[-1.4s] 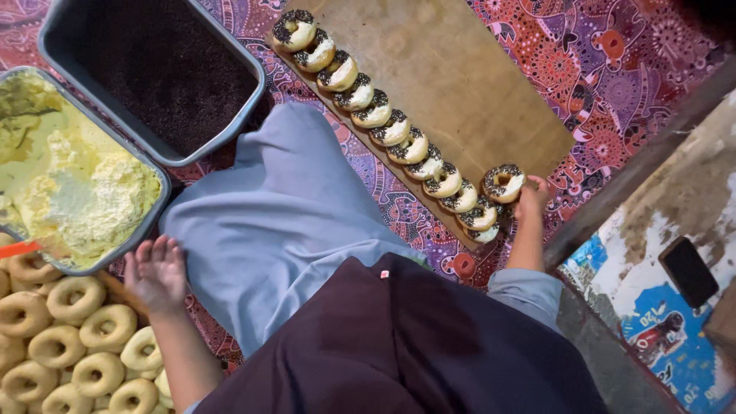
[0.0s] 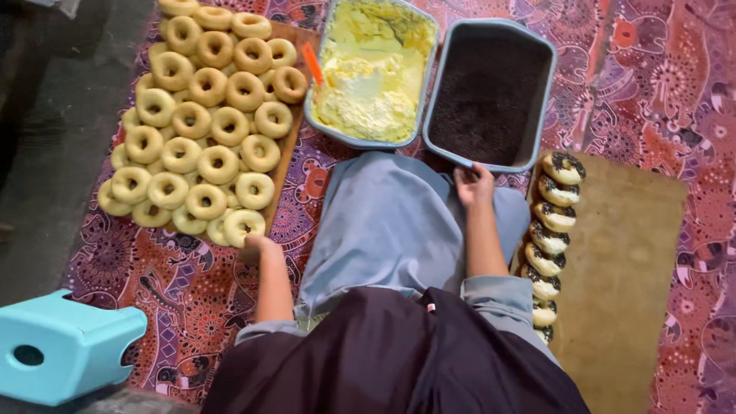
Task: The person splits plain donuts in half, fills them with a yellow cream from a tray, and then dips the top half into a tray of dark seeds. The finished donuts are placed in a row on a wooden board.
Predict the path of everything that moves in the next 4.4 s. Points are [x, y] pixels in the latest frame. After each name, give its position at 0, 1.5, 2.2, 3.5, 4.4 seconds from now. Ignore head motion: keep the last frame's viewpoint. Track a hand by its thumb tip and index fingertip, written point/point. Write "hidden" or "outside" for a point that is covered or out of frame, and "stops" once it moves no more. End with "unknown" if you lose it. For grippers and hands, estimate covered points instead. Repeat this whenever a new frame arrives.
pale ring donut: [244, 228] [252, 230] [268, 197] [325, 141] [330, 142]
golden ring donut: [260, 153] [260, 153] [260, 153] [362, 102] [343, 122]
left hand: [257, 233]/[252, 235] [263, 239]/[255, 234] [269, 202]/[239, 195] [296, 131]/[313, 124] [308, 131]/[329, 122]
right hand: [474, 157]/[470, 158] [398, 126]/[399, 123] [455, 199]/[448, 190] [355, 98]/[351, 86] [342, 134]/[336, 114]

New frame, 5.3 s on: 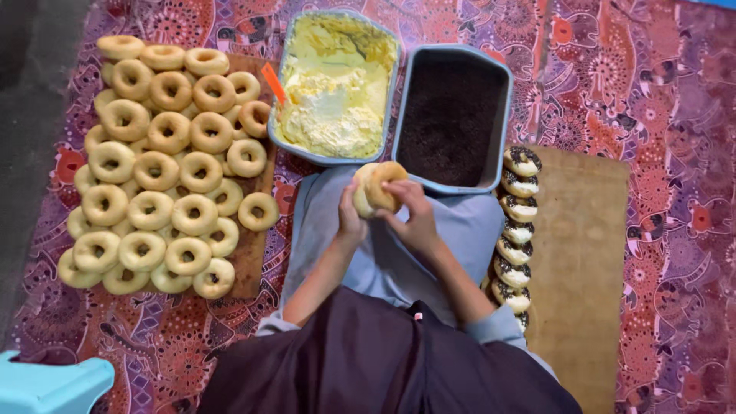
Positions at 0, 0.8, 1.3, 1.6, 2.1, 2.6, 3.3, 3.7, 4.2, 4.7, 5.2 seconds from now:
pale ring donut: [366, 192] [379, 216] [373, 211] [380, 209] [379, 207] [357, 206] [359, 211] [357, 203] [364, 204] [430, 259] [440, 166]
golden ring donut: [386, 185] [420, 205] [405, 216] [408, 207] [431, 191] [463, 136] [496, 186] [603, 339] [570, 378] [624, 372] [624, 372]
left hand: [352, 181]/[369, 172] [358, 204]/[383, 197] [358, 197]/[382, 194] [371, 199]/[391, 192] [358, 201]/[381, 190] [338, 195]/[357, 185] [342, 199]/[362, 190] [354, 195]/[374, 185] [367, 194]/[387, 187] [433, 227]/[437, 224] [361, 196]/[373, 195]
right hand: [389, 208]/[398, 188] [406, 226]/[418, 203] [402, 240]/[404, 214] [403, 235]/[419, 213] [408, 214]/[425, 186] [455, 146]/[460, 132] [512, 199]/[505, 189] [617, 356]/[625, 350] [584, 386]/[584, 385] [501, 256]/[475, 242] [445, 164]/[446, 158]

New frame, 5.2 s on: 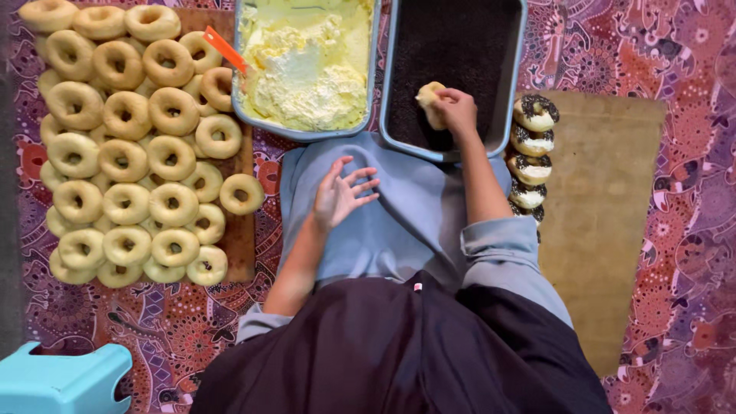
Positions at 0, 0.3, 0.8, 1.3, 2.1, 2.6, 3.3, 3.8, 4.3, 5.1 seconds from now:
pale ring donut: [432, 105] [449, 113] [601, 246] [575, 300] [545, 301] stops
ring donut: [240, 194] [240, 194] [240, 194] [240, 194] [240, 194] [248, 174] [286, 193] [275, 175] [276, 167] [279, 161]
ring donut: [217, 136] [217, 136] [217, 136] [217, 136] [217, 136] [217, 136] [285, 165] [294, 159] [275, 151] [280, 157]
left hand: [337, 163]/[352, 158] [335, 167]/[349, 161] [346, 164]/[365, 159] [354, 167]/[370, 160] [218, 241]/[218, 239] [235, 171]/[218, 181] [275, 197]/[255, 177] [247, 176]/[268, 160] [249, 163]/[269, 150] [248, 154]/[278, 138]
right hand: [436, 104]/[438, 96] [459, 107]/[455, 101] [609, 261]/[624, 247] [591, 314]/[595, 307] [606, 258]/[615, 252] [528, 167]/[537, 150] [419, 178]/[427, 150] [287, 187]/[288, 163] [287, 177]/[269, 166] [301, 182]/[278, 160]

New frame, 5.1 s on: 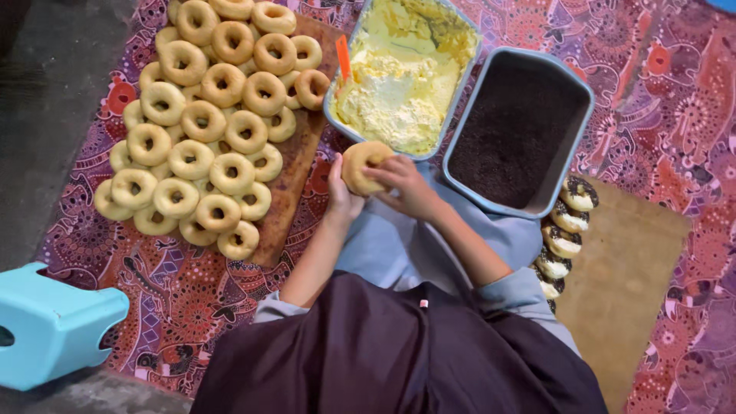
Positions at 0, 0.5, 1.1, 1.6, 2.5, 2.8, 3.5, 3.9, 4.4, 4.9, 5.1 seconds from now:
ring donut: [354, 171] [401, 183] [406, 190] [378, 182] [373, 189] [370, 190] [401, 196] [454, 250] [493, 169] [544, 225] [595, 290]
ring donut: [369, 167] [423, 189] [475, 171] [405, 189] [520, 184] [584, 283] [573, 355] [564, 361] stops
left hand: [336, 156]/[366, 151] [394, 196]/[399, 168] [381, 186]/[411, 175] [363, 175]/[392, 169] [352, 178]/[377, 172] [354, 180]/[380, 173] [392, 181]/[421, 180] [458, 219]/[472, 233] [397, 168]/[412, 174] stops
right hand: [383, 193]/[374, 168] [452, 186]/[430, 182] [443, 198]/[466, 177] [415, 232]/[415, 194] [543, 192]/[536, 175] [595, 307]/[602, 289] [584, 376]/[587, 374] [532, 262]/[508, 244] [492, 171]/[494, 160] [567, 236]/[561, 224] [609, 310]/[623, 297]

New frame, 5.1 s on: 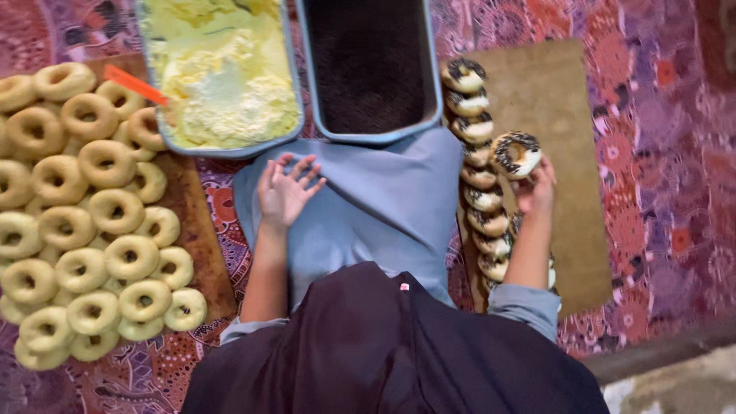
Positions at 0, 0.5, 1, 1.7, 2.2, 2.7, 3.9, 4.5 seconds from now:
ring donut: [515, 155] [521, 202] [524, 204] [521, 203] [526, 193] [505, 198] stops
pale ring donut: [144, 300] [144, 300] [144, 300] [144, 300] [144, 300] [144, 300] [182, 242] [201, 173]
ring donut: [93, 313] [93, 313] [93, 313] [93, 313] [93, 313] [93, 313] [156, 228] [200, 124]
left hand: [270, 161]/[289, 156] [275, 161]/[296, 158] [276, 161]/[299, 160] [273, 162]/[295, 160] [264, 162]/[283, 158] [141, 320]/[144, 314] [167, 251]/[133, 252] [158, 184]/[176, 167]
right hand: [532, 167]/[538, 148] [529, 210]/[542, 200] [573, 215]/[568, 211] [523, 204]/[553, 174] [516, 204]/[553, 165] [487, 160]/[521, 121] [289, 195]/[281, 152] [200, 142]/[188, 125]

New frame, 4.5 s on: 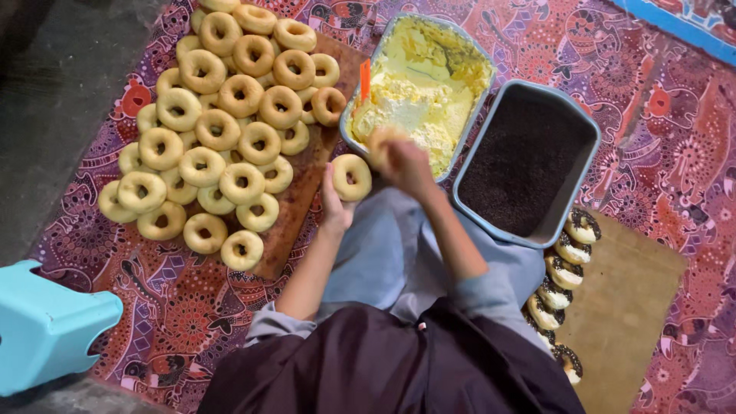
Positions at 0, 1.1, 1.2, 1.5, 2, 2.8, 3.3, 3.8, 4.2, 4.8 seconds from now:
pale ring donut: [350, 177] [354, 179] [362, 181] [361, 181] [394, 195] [400, 204] [389, 200] [391, 202] [393, 204] [405, 204]
ring donut: [388, 147] [369, 161] [412, 141] [379, 174] [412, 199] [446, 199] [512, 189] [548, 205] [614, 307] [595, 347]
left hand: [325, 166]/[343, 163] [334, 170]/[355, 163] [336, 166]/[357, 165] [343, 172]/[368, 165] [380, 210]/[386, 180] [379, 198]/[403, 189] [367, 189]/[392, 183] [368, 191]/[393, 187] [372, 193]/[397, 189] [387, 194]/[412, 191]
right hand: [380, 159]/[382, 143] [383, 176]/[379, 158] [402, 156]/[399, 142] [388, 196]/[382, 178] [433, 196]/[423, 185] [419, 213]/[438, 188] [507, 191]/[515, 175] [558, 218]/[556, 197] [612, 328]/[631, 320] [600, 360]/[606, 356]

